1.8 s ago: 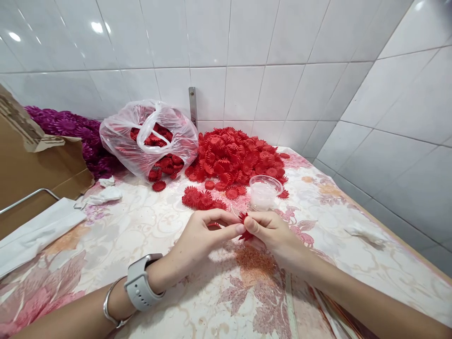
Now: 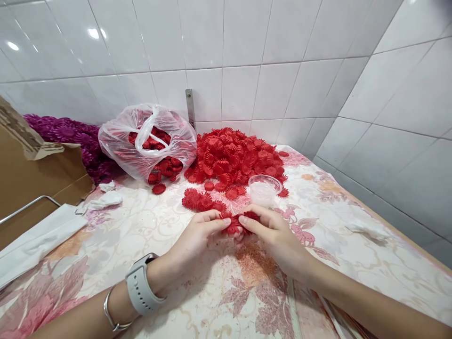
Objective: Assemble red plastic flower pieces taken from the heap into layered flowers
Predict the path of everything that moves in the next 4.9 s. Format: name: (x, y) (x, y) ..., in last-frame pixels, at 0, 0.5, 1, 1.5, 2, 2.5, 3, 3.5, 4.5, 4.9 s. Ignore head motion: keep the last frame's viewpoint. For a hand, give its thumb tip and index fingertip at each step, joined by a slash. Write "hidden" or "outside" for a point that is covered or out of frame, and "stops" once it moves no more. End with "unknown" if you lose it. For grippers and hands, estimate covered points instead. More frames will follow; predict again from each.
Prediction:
red plastic flower piece stack: (237, 223) (244, 226) (246, 230) (249, 219) (242, 224) (239, 230) (241, 221) (240, 229) (241, 237) (238, 227)
red plastic flower piece: hidden hidden (227, 243) (222, 222) hidden hidden hidden hidden hidden hidden
left hand: (236, 223)/(240, 223) (245, 232)/(236, 239) (244, 229)/(248, 250) (232, 207)/(239, 222) (189, 185)/(195, 181) (223, 200)/(222, 208) (235, 215)/(235, 223) (235, 220)/(234, 225) (237, 228)/(238, 230) (227, 210)/(230, 211)
right hand: (238, 216)/(238, 227) (237, 226)/(236, 232) (235, 226)/(240, 235) (240, 211)/(248, 226) (236, 220)/(237, 227) (232, 227)/(230, 236) (234, 217)/(240, 234) (231, 225)/(232, 239) (233, 235)/(243, 251) (232, 226)/(242, 245)

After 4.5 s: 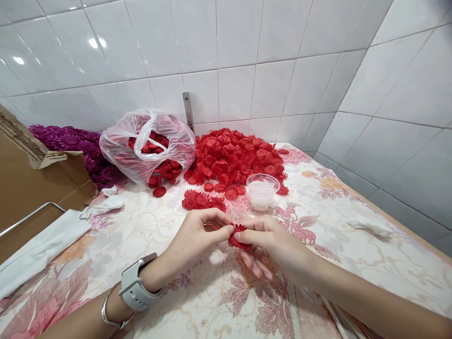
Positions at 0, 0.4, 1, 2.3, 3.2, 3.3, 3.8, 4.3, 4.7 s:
red plastic flower piece stack: (239, 236) (235, 227) (239, 222) (237, 226) (234, 217) (234, 222) (241, 224) (241, 216) (242, 222)
left hand: (234, 228)/(235, 230) (224, 210)/(227, 211) (236, 227)/(236, 228) (230, 225)/(231, 233) (238, 219)/(225, 225) (241, 224)/(228, 231) (248, 235)/(245, 236) (245, 231)/(244, 223) (252, 235)/(254, 234)
right hand: (230, 235)/(240, 251) (229, 226)/(239, 245) (232, 221)/(240, 237) (232, 235)/(238, 242) (238, 219)/(238, 230) (241, 223)/(235, 229) (248, 231)/(237, 224) (245, 212)/(236, 198) (247, 222)/(245, 222)

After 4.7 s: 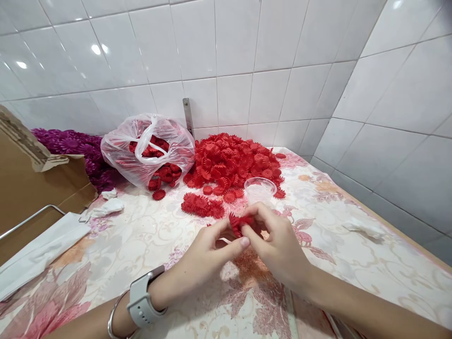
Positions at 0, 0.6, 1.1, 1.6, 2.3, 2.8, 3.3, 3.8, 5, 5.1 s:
red plastic flower piece stack: (239, 224) (236, 236) (236, 227) (238, 223) (235, 232) (227, 233) (218, 231) (213, 208) (237, 226) (236, 227)
red plastic flower piece: hidden hidden hidden hidden hidden hidden (250, 223) (225, 243) stops
left hand: (249, 237)/(251, 236) (251, 249)/(240, 257) (234, 220)/(241, 251) (232, 220)/(229, 244) (235, 234)/(235, 245) (231, 227)/(242, 242) (230, 226)/(237, 238) (217, 202)/(215, 211) (232, 224)/(233, 225) (231, 222)/(232, 224)
right hand: (245, 225)/(243, 224) (236, 235)/(244, 247) (236, 214)/(240, 230) (243, 208)/(245, 216) (230, 235)/(240, 237) (233, 221)/(242, 238) (242, 209)/(248, 228) (233, 222)/(231, 228) (233, 226)/(227, 226) (233, 224)/(225, 227)

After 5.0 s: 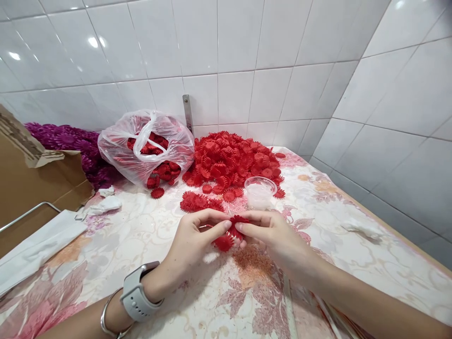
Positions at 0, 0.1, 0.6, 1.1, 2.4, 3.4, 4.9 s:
left hand: (232, 223)/(233, 224) (231, 222)/(232, 223) (223, 211)/(222, 214) (243, 232)/(243, 232) (224, 213)/(227, 219) (235, 228)/(238, 238) (227, 231)/(233, 231)
right hand: (234, 226)/(227, 225) (233, 224)/(225, 227) (232, 222)/(242, 241) (248, 226)/(240, 235) (233, 224)/(236, 235) (238, 235)/(229, 230) (231, 231)/(231, 249)

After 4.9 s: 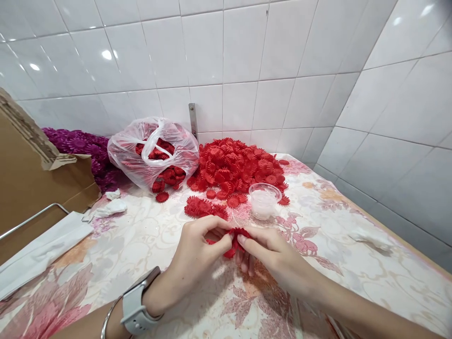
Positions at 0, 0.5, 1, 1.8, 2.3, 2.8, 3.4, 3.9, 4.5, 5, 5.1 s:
red plastic flower piece stack: (239, 237) (252, 226) (246, 235) (237, 228) (237, 234) (243, 241) (251, 237) (253, 238) (256, 247) (252, 239) (250, 239)
red plastic flower piece: hidden hidden hidden hidden hidden hidden (228, 242) (228, 245) (232, 253) (230, 253) (228, 253)
left hand: (232, 236)/(238, 236) (232, 224)/(231, 225) (247, 240)/(246, 242) (231, 223)/(230, 232) (243, 232)/(238, 242) (249, 236)/(246, 270) (238, 233)/(223, 253) (238, 233)/(226, 256) (247, 253)/(253, 275) (245, 241)/(236, 269) (240, 240)/(229, 263)
right hand: (236, 237)/(236, 255) (240, 225)/(262, 244) (239, 232)/(241, 254) (240, 224)/(254, 246) (241, 232)/(251, 252) (238, 232)/(241, 256) (247, 226)/(270, 252) (248, 230)/(274, 255) (240, 242)/(247, 267) (241, 238)/(265, 264) (244, 234)/(267, 257)

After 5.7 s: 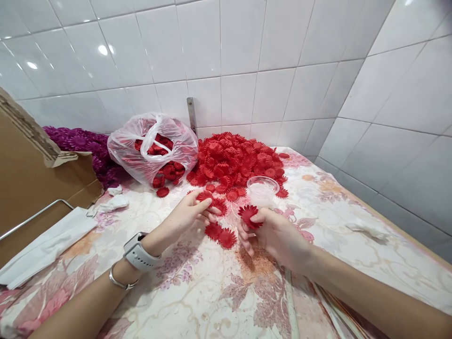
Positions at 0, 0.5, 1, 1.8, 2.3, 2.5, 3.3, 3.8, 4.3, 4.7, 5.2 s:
red plastic flower piece stack: (249, 217) (241, 213) (237, 223) (242, 221) (241, 222) (235, 221) (235, 227) (235, 227) (246, 223) (252, 230) (237, 224)
left hand: (218, 200)/(217, 203) (207, 193)/(203, 185) (231, 223)/(228, 236) (238, 226)/(240, 222) (236, 224)/(238, 228) (233, 224)/(236, 221) (237, 228)/(237, 234) (235, 222)/(234, 221) (230, 216)/(231, 215) (245, 240)/(247, 236) (237, 224)/(234, 228)
right hand: (247, 217)/(248, 229) (235, 217)/(241, 227) (231, 221)/(232, 230) (234, 222)/(248, 231) (232, 233)/(244, 231) (235, 225)/(235, 228) (242, 226)/(244, 239) (232, 225)/(235, 228) (234, 222)/(250, 230) (235, 233)/(260, 235) (236, 226)/(243, 232)

